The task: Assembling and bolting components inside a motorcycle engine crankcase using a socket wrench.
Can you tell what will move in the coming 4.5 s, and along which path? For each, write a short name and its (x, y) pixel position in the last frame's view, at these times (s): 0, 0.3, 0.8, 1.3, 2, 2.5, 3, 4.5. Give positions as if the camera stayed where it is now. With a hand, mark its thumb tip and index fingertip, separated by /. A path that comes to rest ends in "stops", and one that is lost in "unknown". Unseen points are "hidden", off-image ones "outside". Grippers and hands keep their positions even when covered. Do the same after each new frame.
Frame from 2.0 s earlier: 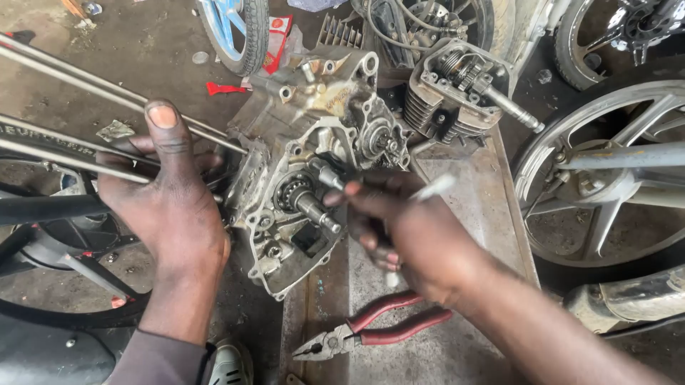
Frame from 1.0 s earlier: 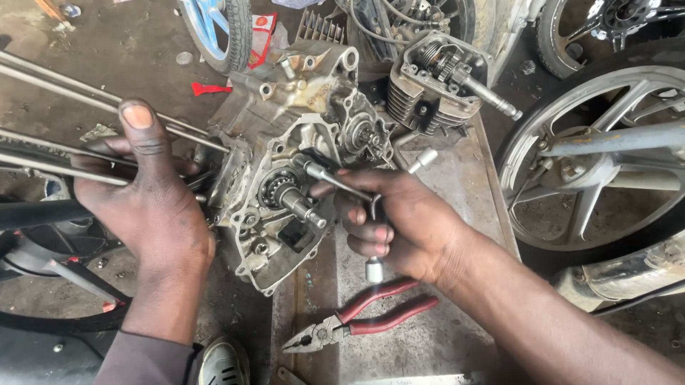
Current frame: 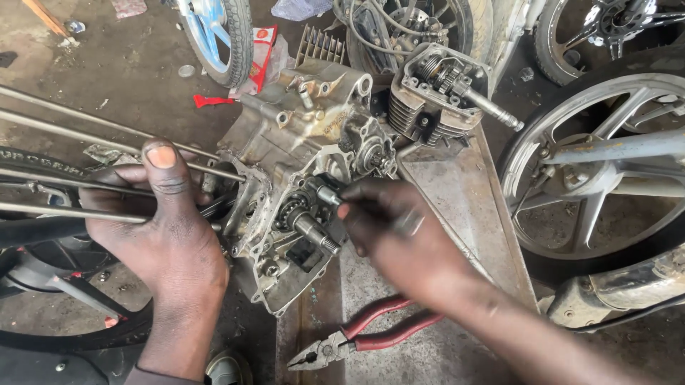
Y-shaped socket wrench: (383, 217) (373, 234) (377, 230) (382, 229) (375, 242) (378, 241) (374, 236) (370, 250)
left hand: (155, 149)/(146, 179) (146, 147)/(146, 180) (141, 147)/(140, 182) (152, 151)/(149, 185) (155, 150)/(157, 186) (149, 150)/(145, 186) (146, 154)/(141, 185) (141, 152)/(140, 185)
right hand: (345, 213)/(332, 221) (349, 218)/(333, 225) (362, 227)/(332, 211) (348, 210)/(332, 221) (391, 228)/(339, 201) (365, 217)/(340, 200) (342, 226)/(330, 208) (390, 233)/(352, 215)

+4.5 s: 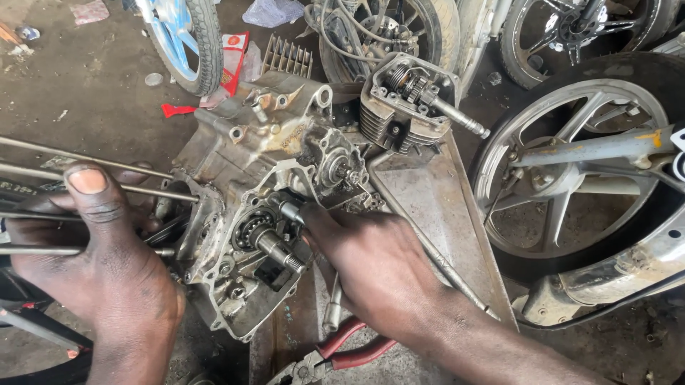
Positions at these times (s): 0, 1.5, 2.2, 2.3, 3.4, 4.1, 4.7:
Y-shaped socket wrench: (340, 262) (349, 241) (345, 258) (343, 261) (351, 240) (338, 251) (336, 256)
left hand: (82, 172)/(84, 207) (87, 175)/(80, 200) (91, 175)/(84, 202) (91, 176)/(83, 201) (89, 175)/(85, 204) (87, 173)/(82, 200) (66, 167)/(91, 195)
right hand: (360, 243)/(321, 227) (313, 217)/(289, 238) (310, 239)/(307, 233) (320, 236)/(311, 223) (316, 216)/(294, 235) (315, 232)/(310, 244) (339, 241)/(312, 238)

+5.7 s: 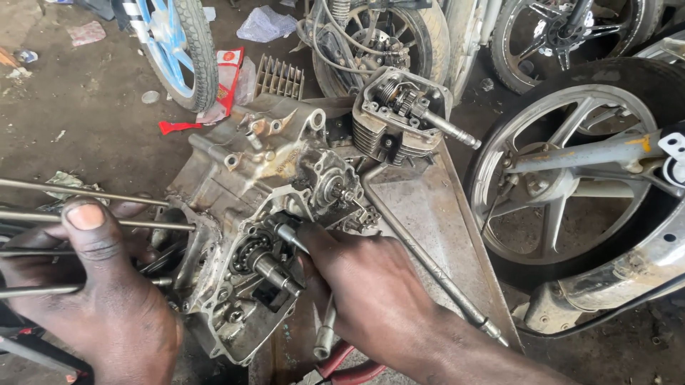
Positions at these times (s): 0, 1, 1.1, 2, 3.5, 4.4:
Y-shaped socket wrench: (334, 283) (342, 273) (340, 282) (436, 201) (428, 209) (440, 202)
left hand: (75, 210)/(78, 235) (95, 223)/(75, 247) (95, 220)/(81, 247) (85, 207)/(69, 234) (71, 203)/(72, 219) (80, 201)/(137, 202)
right hand: (322, 262)/(311, 257) (332, 276)/(329, 279) (355, 269)/(330, 278) (417, 201)/(388, 202) (408, 215)/(406, 204) (446, 202)/(439, 189)

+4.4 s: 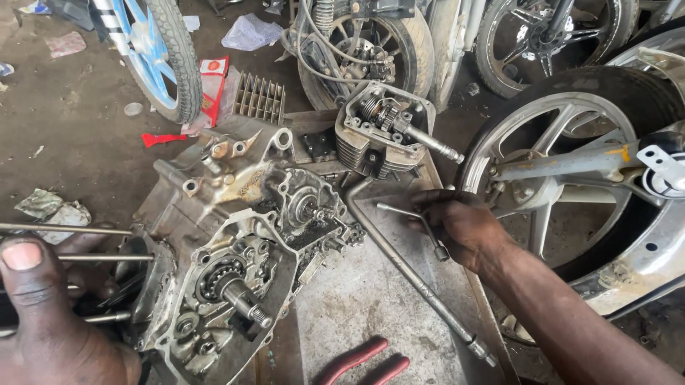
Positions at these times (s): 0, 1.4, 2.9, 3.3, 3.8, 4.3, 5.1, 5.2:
engine crankcase with long studs: (230, 249) (230, 248) (232, 250) (242, 248) (243, 253) (235, 254) (249, 260) (254, 261)
Y-shaped socket wrench: (422, 217) (402, 210) stops
star-shaped gearshift cam plate: hidden hidden (386, 229) (392, 191) (401, 195) (407, 198) (392, 207) (391, 209)
left hand: (24, 245)/(95, 237) (23, 243)/(91, 232) (47, 241)/(6, 270) (81, 216)/outside (100, 247)/(59, 255) (74, 234)/(9, 246) (115, 249)/outside (124, 260)/outside
right hand: (429, 217)/(421, 204) (387, 225)/(375, 211) (369, 258)/(366, 248) (406, 192)/(401, 186) (417, 198)/(392, 186) (420, 194)/(394, 194) (400, 191)/(369, 199) (394, 191)/(369, 199)

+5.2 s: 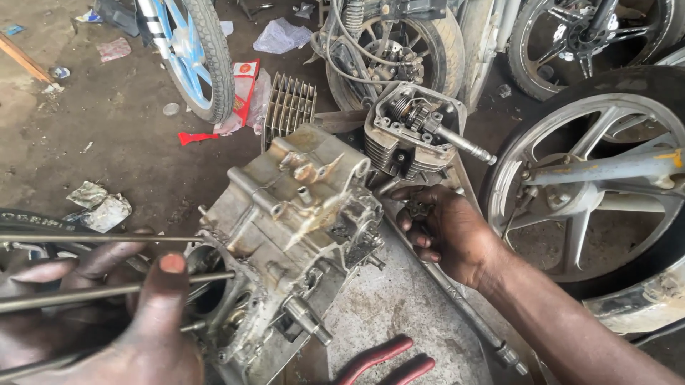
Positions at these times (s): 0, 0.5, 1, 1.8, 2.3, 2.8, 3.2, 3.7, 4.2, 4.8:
engine crankcase with long studs: (287, 251) (275, 244) (267, 234) (269, 250) (268, 270) (310, 312) (317, 338) (336, 317) (342, 319) (339, 321)
star-shaped gearshift cam plate: (418, 209) (404, 219) (401, 225) (417, 220) (404, 226) hidden hidden hidden hidden hidden
left hand: (172, 242)/(65, 272) (158, 209)/(52, 212) (135, 179)/(115, 180) (124, 242)/(107, 196) (119, 259)/(31, 213) (163, 259)/(100, 163) (202, 266)/(165, 164) (245, 238)/(190, 219) (256, 244)/(227, 242) (275, 228)/(247, 207)
right hand: (423, 191)/(397, 198) (405, 197)/(391, 211) (398, 203)/(389, 214) (424, 196)/(393, 201) (401, 214)/(385, 213) (404, 227)/(385, 231) (405, 238)/(382, 230) (388, 240)/(370, 236) (397, 239)/(404, 248) (429, 257)/(422, 255)

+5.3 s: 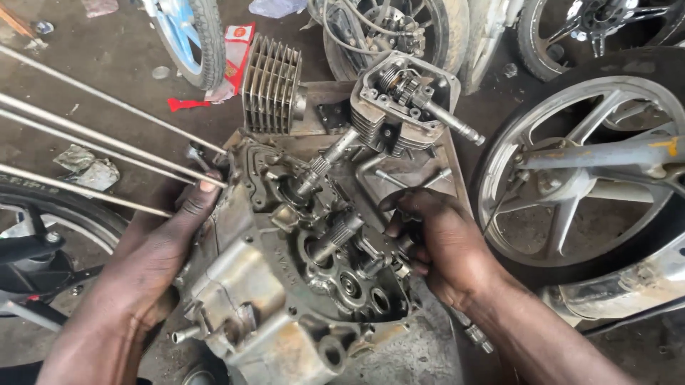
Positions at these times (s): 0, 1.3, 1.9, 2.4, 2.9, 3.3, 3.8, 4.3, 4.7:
engine crankcase with long studs: (294, 267) (244, 274) (215, 260) (262, 270) (267, 266) (266, 270) (257, 274) (262, 249) (263, 243)
star-shaped gearshift cam plate: (409, 230) (361, 214) (354, 218) (391, 177) (362, 189) (374, 193) (357, 187) (355, 184) (345, 216)
left hand: (211, 178)/(214, 155) (198, 212)/(210, 189) (118, 188)/(174, 155) (188, 208)/(201, 180) (219, 186)/(217, 165) (132, 223)/(194, 221) unknown
right hand: (403, 197)/(389, 209) (368, 234)/(338, 193) (375, 226)/(360, 203) (397, 187)/(379, 168) (312, 202)/(325, 203) (325, 199)/(341, 200) (309, 197)/(325, 198) (352, 179)/(347, 165) (356, 243)/(321, 206)

